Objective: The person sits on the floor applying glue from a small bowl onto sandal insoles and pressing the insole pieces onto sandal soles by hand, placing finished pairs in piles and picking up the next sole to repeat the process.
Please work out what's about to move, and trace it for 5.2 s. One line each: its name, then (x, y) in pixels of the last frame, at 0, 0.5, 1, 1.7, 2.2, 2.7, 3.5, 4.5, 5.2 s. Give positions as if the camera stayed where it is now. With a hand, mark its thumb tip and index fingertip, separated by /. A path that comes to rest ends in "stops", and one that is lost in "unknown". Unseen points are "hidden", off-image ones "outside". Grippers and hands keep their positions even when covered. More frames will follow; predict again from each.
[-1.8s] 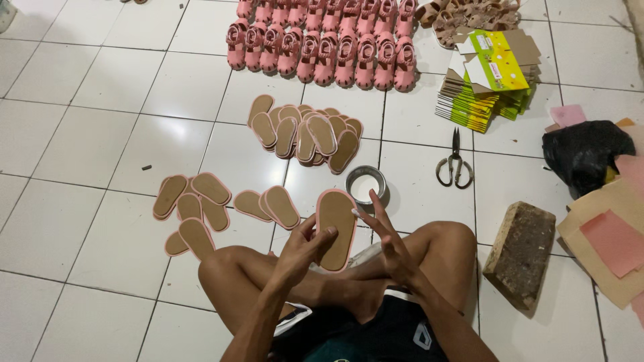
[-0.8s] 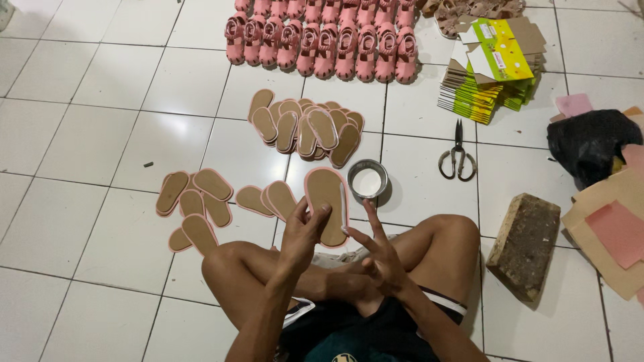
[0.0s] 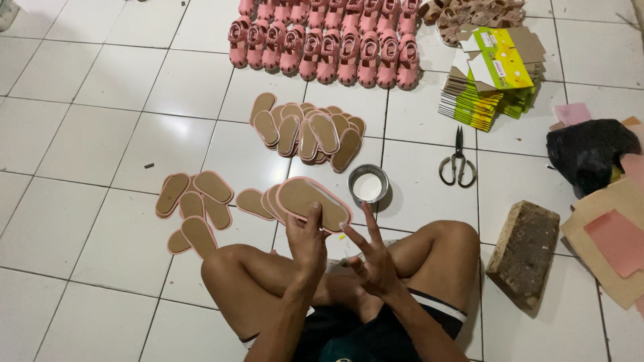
brown insole with pink rim: (314, 205) (334, 222) (330, 241) (330, 237) (331, 230) (306, 239) (337, 223) (334, 213) (323, 204)
left hand: (313, 206)/(312, 200) (325, 223)/(295, 192) (339, 227)/(341, 213) (333, 219)/(332, 209) (331, 211)/(332, 203) (308, 235)/(307, 229) (335, 227)/(341, 219) (333, 218)/(337, 209) (325, 208)/(320, 200)
right hand: (353, 260)/(342, 226) (356, 224)/(367, 189) (366, 233)/(355, 211) (363, 237)/(362, 226) (357, 248)/(344, 226) (347, 193)/(362, 179) (388, 225)/(369, 191) (366, 255)/(349, 222) (356, 254)/(347, 221)

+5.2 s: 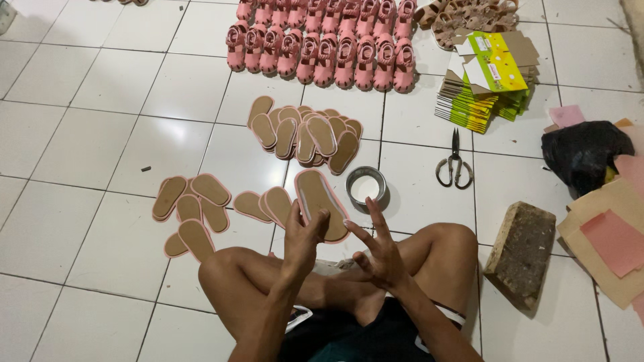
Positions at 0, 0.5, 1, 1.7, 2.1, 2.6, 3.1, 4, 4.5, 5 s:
brown insole with pink rim: (321, 206) (326, 212) (327, 237) (318, 231) (319, 234) (322, 236) (323, 236) (325, 225) (328, 218) (299, 213)
left hand: (322, 210)/(318, 202) (332, 214)/(330, 206) (337, 232)/(334, 221) (330, 219)/(329, 216) (330, 224)/(330, 218) (332, 227)/(335, 216) (334, 226)/(335, 216) (327, 206)/(330, 206) (325, 201)/(326, 198) (290, 202)/(289, 202)
right hand: (354, 256)/(345, 223) (349, 223)/(370, 190) (346, 206)/(370, 175) (355, 206)/(371, 190) (363, 205)/(364, 197) (372, 243)/(351, 219) (360, 248)/(347, 215) (351, 267)/(340, 231) (353, 246)/(349, 212) (346, 214)/(365, 190)

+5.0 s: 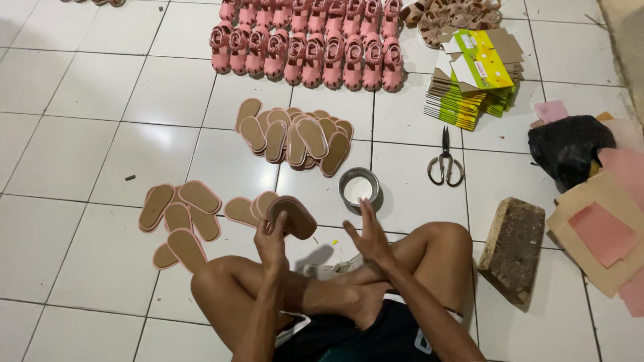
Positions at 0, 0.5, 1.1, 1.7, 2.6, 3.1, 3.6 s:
brown insole with pink rim: (292, 217) (302, 227) (317, 228) (331, 236) (323, 213) (301, 204) (330, 228)
left hand: (283, 206)/(281, 206) (291, 222)/(288, 213) (305, 222)/(302, 211) (328, 242)/(320, 227) (321, 217)/(316, 213) (299, 207)/(291, 201) (331, 236)/(315, 195)
right hand: (340, 217)/(358, 191) (345, 207)/(360, 193) (371, 234)/(355, 196) (379, 214)/(346, 201) (351, 233)/(339, 203) (350, 248)/(339, 227) (345, 231)/(348, 200)

